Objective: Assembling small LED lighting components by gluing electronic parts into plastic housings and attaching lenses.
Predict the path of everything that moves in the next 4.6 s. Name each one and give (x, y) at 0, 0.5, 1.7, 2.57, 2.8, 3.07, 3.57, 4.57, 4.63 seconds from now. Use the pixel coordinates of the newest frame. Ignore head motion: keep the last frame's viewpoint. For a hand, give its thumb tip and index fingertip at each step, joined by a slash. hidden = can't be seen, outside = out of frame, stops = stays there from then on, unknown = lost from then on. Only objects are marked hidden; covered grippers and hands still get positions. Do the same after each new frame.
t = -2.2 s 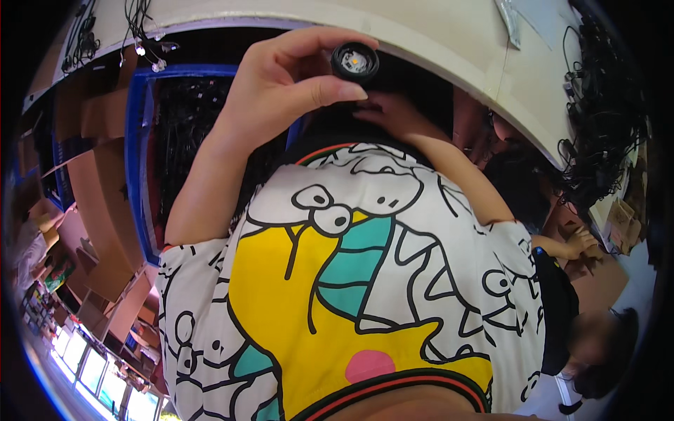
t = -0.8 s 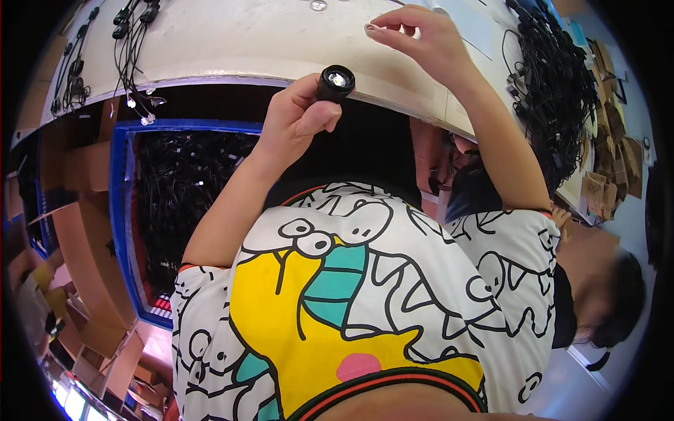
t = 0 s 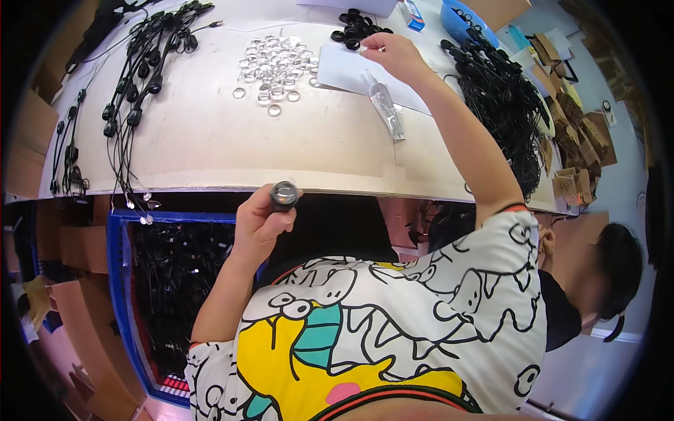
black gooseneck LED lamp: (283, 196) (272, 201) (301, 199) (315, 220) (320, 208) (320, 208) (318, 199) hidden hidden
clear round lens: (284, 193) (273, 198) (306, 192) hidden hidden hidden hidden hidden hidden
black plastic ring cap: (353, 43) (350, 49) (323, 163) (323, 217) (325, 207) (327, 202) (323, 192) hidden hidden
left hand: (291, 216)/(300, 196) (280, 219)/(285, 200) (304, 220)/(308, 200) (324, 230)/(323, 211) (327, 227)/(321, 210) (332, 227)/(324, 209) (329, 221)/(318, 202) (291, 179)/(284, 162) (271, 154)/(263, 136)
right hand: (362, 57)/(361, 46) (356, 51)/(352, 45) (334, 170)/(318, 150) (338, 225)/(320, 205) (327, 225)/(331, 193) (333, 217)/(337, 190) (332, 198)/(337, 187) (291, 194)/(295, 181) (285, 193)/(286, 182)

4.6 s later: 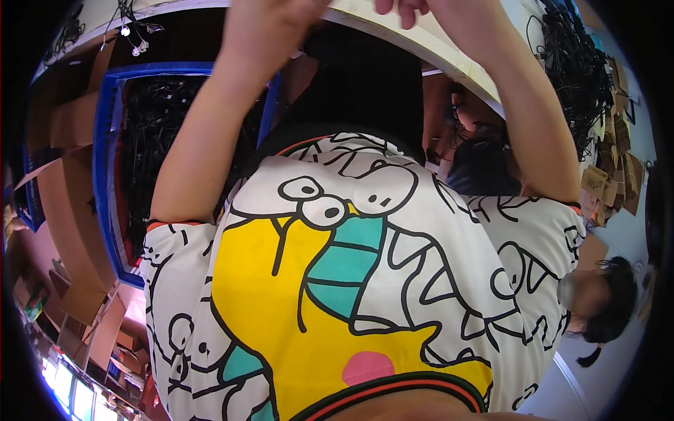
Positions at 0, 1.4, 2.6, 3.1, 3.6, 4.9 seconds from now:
black gooseneck LED lamp: hidden hidden (463, 150) (481, 48) (457, 21) hidden
left hand: outside (375, 44)/(379, 18) (455, 159)/(452, 155) (439, 5)/(454, 14) outside (503, 23)/(510, 38)

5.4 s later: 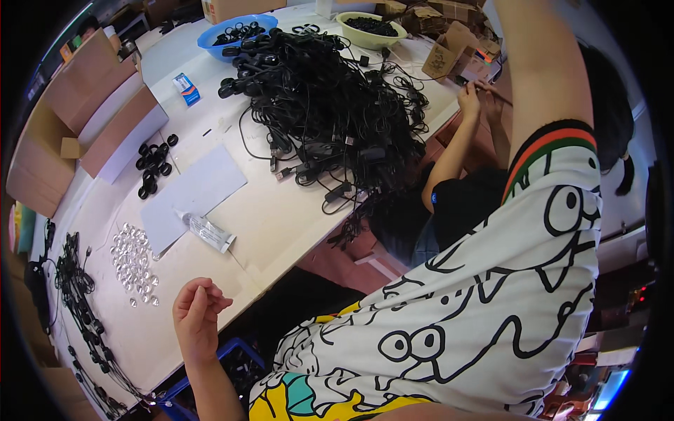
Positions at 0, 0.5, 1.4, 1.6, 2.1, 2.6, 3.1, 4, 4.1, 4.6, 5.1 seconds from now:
black gooseneck lamp with loose LED chip: hidden hidden hidden (107, 370) (107, 370) (107, 370) (100, 354) outside outside (220, 345) (192, 371)
left hand: (199, 290)/(209, 282) (209, 288)/(218, 282) (125, 397)/(119, 381) unknown

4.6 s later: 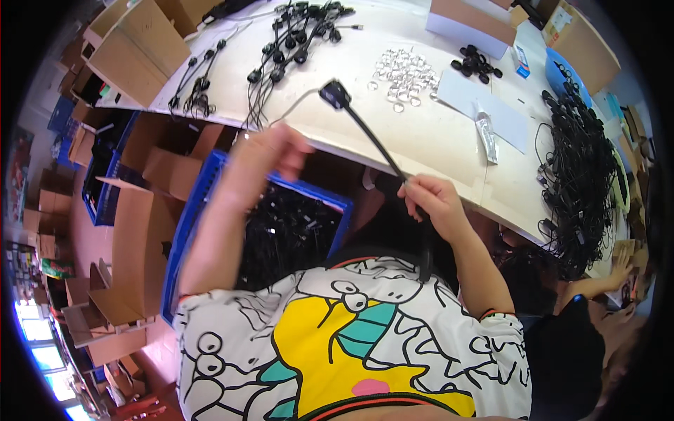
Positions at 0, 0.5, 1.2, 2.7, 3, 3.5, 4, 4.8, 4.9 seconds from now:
black gooseneck lamp with loose LED chip: (405, 181) (373, 159) (422, 176) (415, 212) (422, 222) (406, 209) (400, 213) (398, 229) (398, 229)
left hand: (283, 126)/(304, 147) (326, 129)/(363, 102) (421, 188)/(435, 183) (416, 223)/(428, 203) (427, 239)/(435, 220) (415, 231)/(421, 216) (394, 212)/(394, 209) (396, 224)/(395, 233) (394, 227)/(394, 234)
right hand: (411, 186)/(405, 199) (407, 215)/(415, 202) (445, 192)/(440, 151) (427, 210)/(428, 194) (422, 218)/(422, 217) (416, 215)/(410, 217) (413, 216)/(412, 227) (409, 230)/(410, 234) (409, 229)/(410, 234)

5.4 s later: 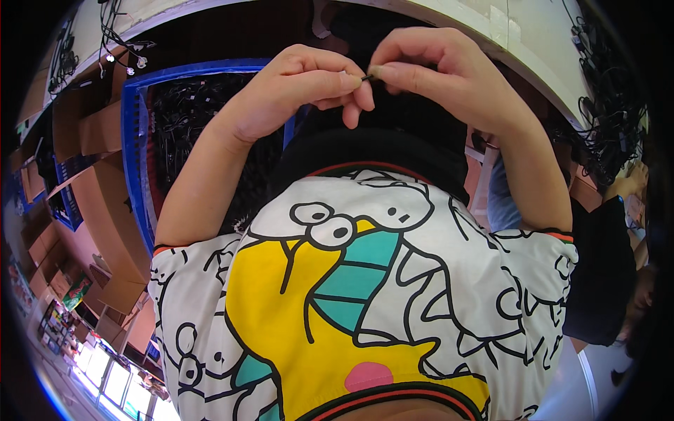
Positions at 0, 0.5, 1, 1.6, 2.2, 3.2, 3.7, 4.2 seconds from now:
black gooseneck lamp with loose LED chip: (368, 77) (365, 55) (398, 68) (448, 76) (455, 79) (447, 74) (404, 73) (396, 73)
left hand: (357, 84)/(363, 106) (357, 63)/(372, 79) (390, 87)/(391, 89) (435, 89)/(425, 89) (439, 89)/(433, 88) (436, 88)/(440, 98) (388, 53)/(403, 71) (377, 75)/(378, 73)
right hand: (382, 75)/(377, 75) (394, 63)/(376, 41) (417, 74)/(408, 64) (462, 77)/(459, 72) (464, 76)/(470, 82) (470, 72)/(459, 58) (435, 84)/(427, 81) (425, 65)/(412, 64)

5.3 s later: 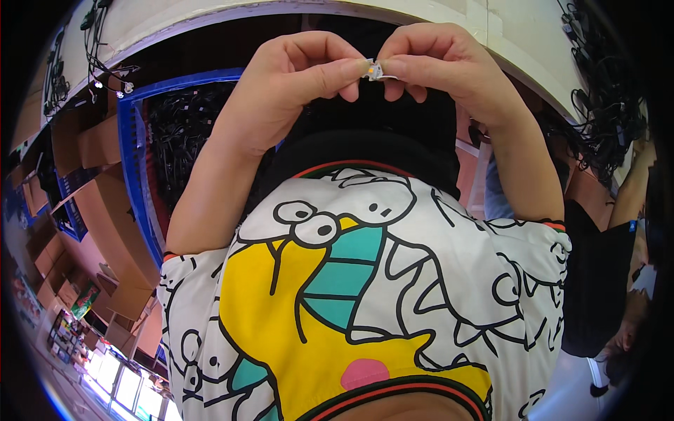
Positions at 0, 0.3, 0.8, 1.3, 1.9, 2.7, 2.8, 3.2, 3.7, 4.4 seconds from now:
black gooseneck lamp with loose LED chip: (377, 72) (379, 65) (373, 47) (366, 47) (355, 35) (287, 31) (282, 29) (283, 15) (290, 40) (299, 65)
silver glue tube: outside outside outside outside outside hidden outside (425, 19) (371, 76) (359, 100)
left hand: (357, 66)/(365, 71) (364, 67)/(369, 68) (357, 57)/(359, 59) (351, 49)/(359, 58) (353, 62)/(351, 40) (334, 30)/(327, 30) (338, 32)/(330, 28) (334, 13)/outside (347, 52)/(339, 34) (349, 77)/(343, 61)
right hand: (390, 66)/(382, 73) (394, 63)/(389, 52) (400, 64)/(392, 42) (400, 69)/(383, 58) (380, 53)/(368, 45) outside outside outside (350, 44)/(376, 45) (348, 69)/(366, 73)

